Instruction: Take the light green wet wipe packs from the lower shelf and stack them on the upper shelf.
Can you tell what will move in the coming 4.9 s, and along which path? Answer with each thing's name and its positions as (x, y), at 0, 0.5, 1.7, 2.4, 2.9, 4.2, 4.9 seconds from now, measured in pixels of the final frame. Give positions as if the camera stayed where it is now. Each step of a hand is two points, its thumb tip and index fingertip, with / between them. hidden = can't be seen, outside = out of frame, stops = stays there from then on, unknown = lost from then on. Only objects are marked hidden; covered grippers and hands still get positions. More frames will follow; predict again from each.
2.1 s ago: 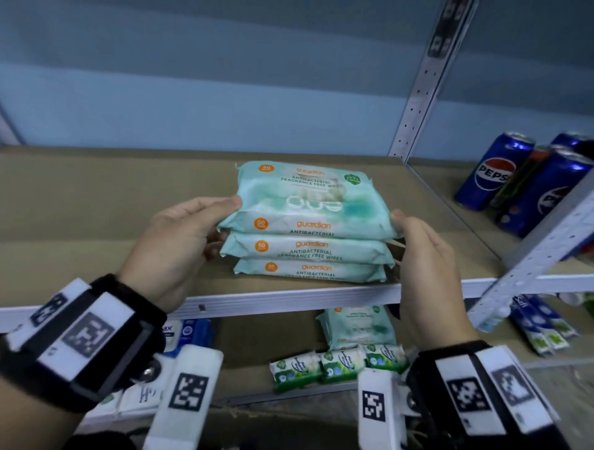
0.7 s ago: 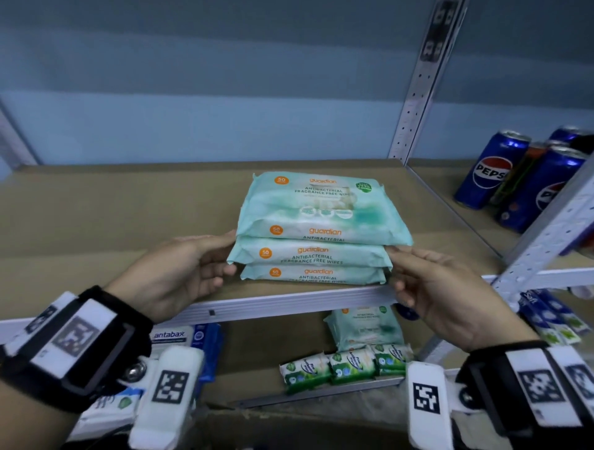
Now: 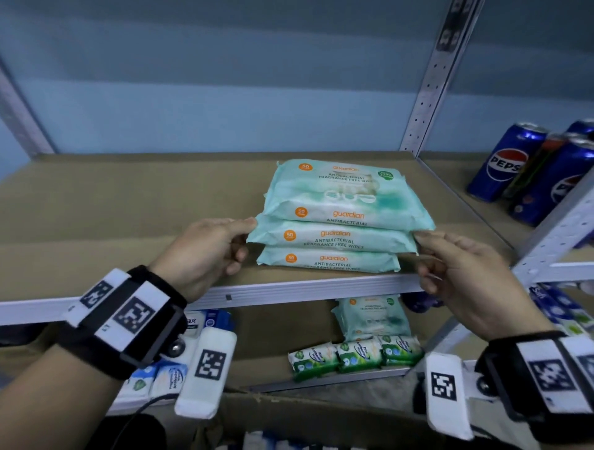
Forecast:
stack of three light green wipe packs: (340, 216) (334, 217) (309, 214) (365, 209) (387, 204) (380, 147) (378, 141)
left hand: (257, 222)/(260, 232) (273, 207)/(273, 191) (283, 239)/(273, 213) (327, 256)/(324, 204) (294, 258)/(295, 243) (299, 242)/(294, 225) (300, 239)/(292, 225)
right hand: (414, 235)/(412, 237) (411, 227)/(409, 199) (310, 230)/(323, 176) (369, 252)/(377, 173) (397, 241)/(401, 174) (399, 161)/(394, 124) (398, 154)/(396, 119)

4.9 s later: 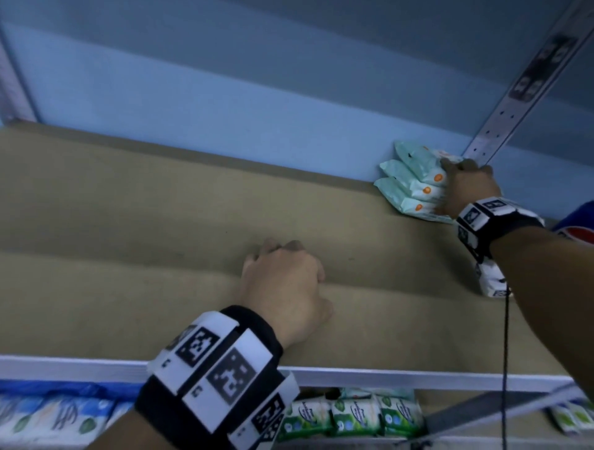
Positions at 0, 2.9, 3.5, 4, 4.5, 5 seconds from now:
stack of two light green wipe packs: (371, 392) (370, 360) (398, 436) outside (481, 419) (402, 342)
left hand: (336, 302)/(325, 277) (365, 374)/(345, 354) (384, 426)/(365, 412) outside (412, 410)/(386, 331) (361, 301)/(343, 304)
right hand: (444, 202)/(448, 161) (380, 365)/(399, 348) (404, 421)/(432, 397) outside (526, 444)/(528, 373) (492, 322)/(445, 321)

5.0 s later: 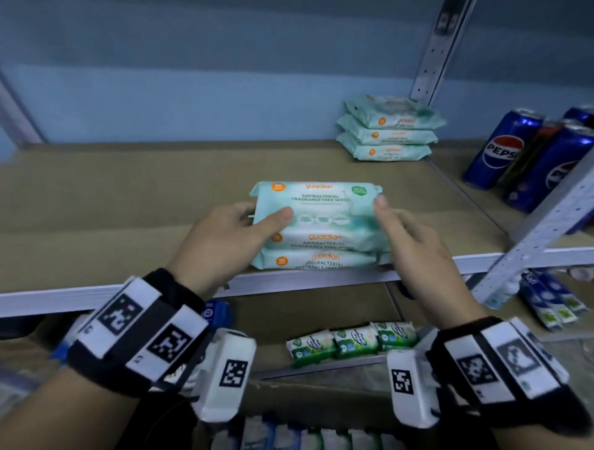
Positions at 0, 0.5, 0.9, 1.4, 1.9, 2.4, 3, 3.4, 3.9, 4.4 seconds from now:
stack of two light green wipe packs: (320, 225) (322, 225) (321, 225) (320, 225) (320, 226) (325, 220) (325, 220) (326, 221) (301, 219) (304, 219)
left hand: (292, 205)/(287, 216) (260, 204)/(261, 220) (249, 208)/(250, 227) (245, 234)/(252, 236) (253, 243)/(251, 253) (252, 234)/(249, 245) (264, 215)/(261, 224) (263, 214)/(260, 223) (260, 217)/(258, 227) (238, 218)/(237, 223)
right hand: (381, 201)/(365, 216) (387, 227)/(376, 229) (391, 222)/(385, 240) (387, 244)/(382, 251) (388, 246)/(390, 256) (407, 226)/(404, 240) (403, 217)/(397, 224) (402, 226)/(404, 215) (326, 197)/(330, 166) (294, 208)/(295, 181)

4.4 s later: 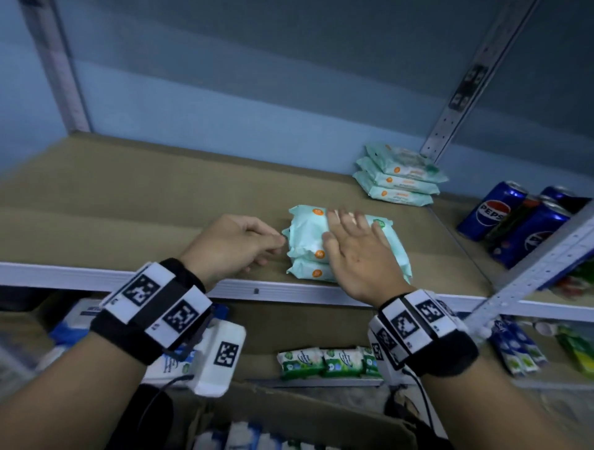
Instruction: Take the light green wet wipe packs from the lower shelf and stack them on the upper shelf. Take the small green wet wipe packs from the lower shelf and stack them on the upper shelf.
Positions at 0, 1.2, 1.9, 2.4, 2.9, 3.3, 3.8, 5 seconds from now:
stack of two light green wipe packs: (342, 245) (333, 232) (323, 191) (315, 172) (312, 164) (311, 161) (318, 165) (318, 165)
left hand: (285, 234)/(282, 239) (267, 252)/(257, 239) (265, 238)/(254, 221) (267, 236)/(255, 221) (268, 236)/(256, 222) (266, 236)/(254, 221) (278, 256)/(273, 244) unknown
right hand: (330, 234)/(329, 210) (345, 256)/(345, 236) (327, 202)/(322, 184) (322, 175)/(317, 167) (321, 166)/(315, 156) (311, 183)/(314, 157) (321, 234)/(324, 204) unknown

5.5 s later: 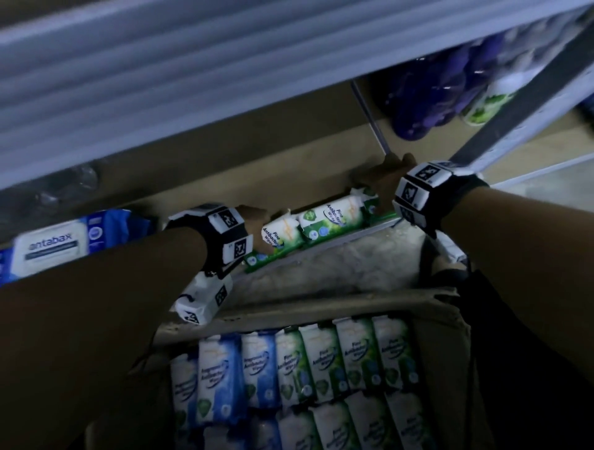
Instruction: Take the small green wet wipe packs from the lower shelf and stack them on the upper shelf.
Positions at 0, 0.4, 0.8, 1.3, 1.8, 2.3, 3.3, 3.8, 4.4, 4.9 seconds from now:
small green and white wipe packs: (276, 239) (267, 232) (257, 224) (227, 251) hidden hidden hidden hidden hidden hidden
small green and white wipe packs: (375, 206) (372, 189) (368, 167) (380, 206) hidden hidden hidden hidden hidden hidden

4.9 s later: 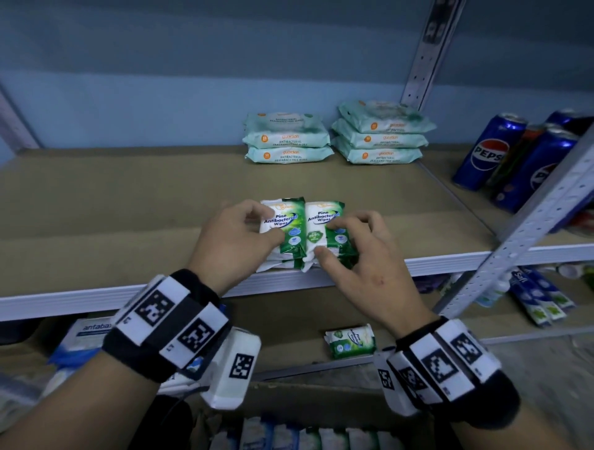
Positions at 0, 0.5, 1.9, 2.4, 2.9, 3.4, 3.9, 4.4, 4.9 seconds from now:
small green and white wipe packs: (282, 233) (325, 231) (396, 181) (397, 170) (385, 171) (385, 171) (385, 171) hidden hidden
small green and white wipe packs: (326, 233) (369, 231) (415, 182) (417, 179) (420, 176) (422, 173) (422, 173) hidden hidden
left hand: (286, 230)/(276, 218) (334, 271)/(326, 238) (391, 185)/(392, 177) (393, 168)/(387, 159) (390, 187)/(385, 181) (391, 260)/(390, 250) (331, 382)/(326, 371) (313, 385)/(313, 392) (312, 382)/(314, 382)
right hand: (317, 249)/(326, 227) (358, 266)/(367, 232) (423, 195)/(421, 181) unknown

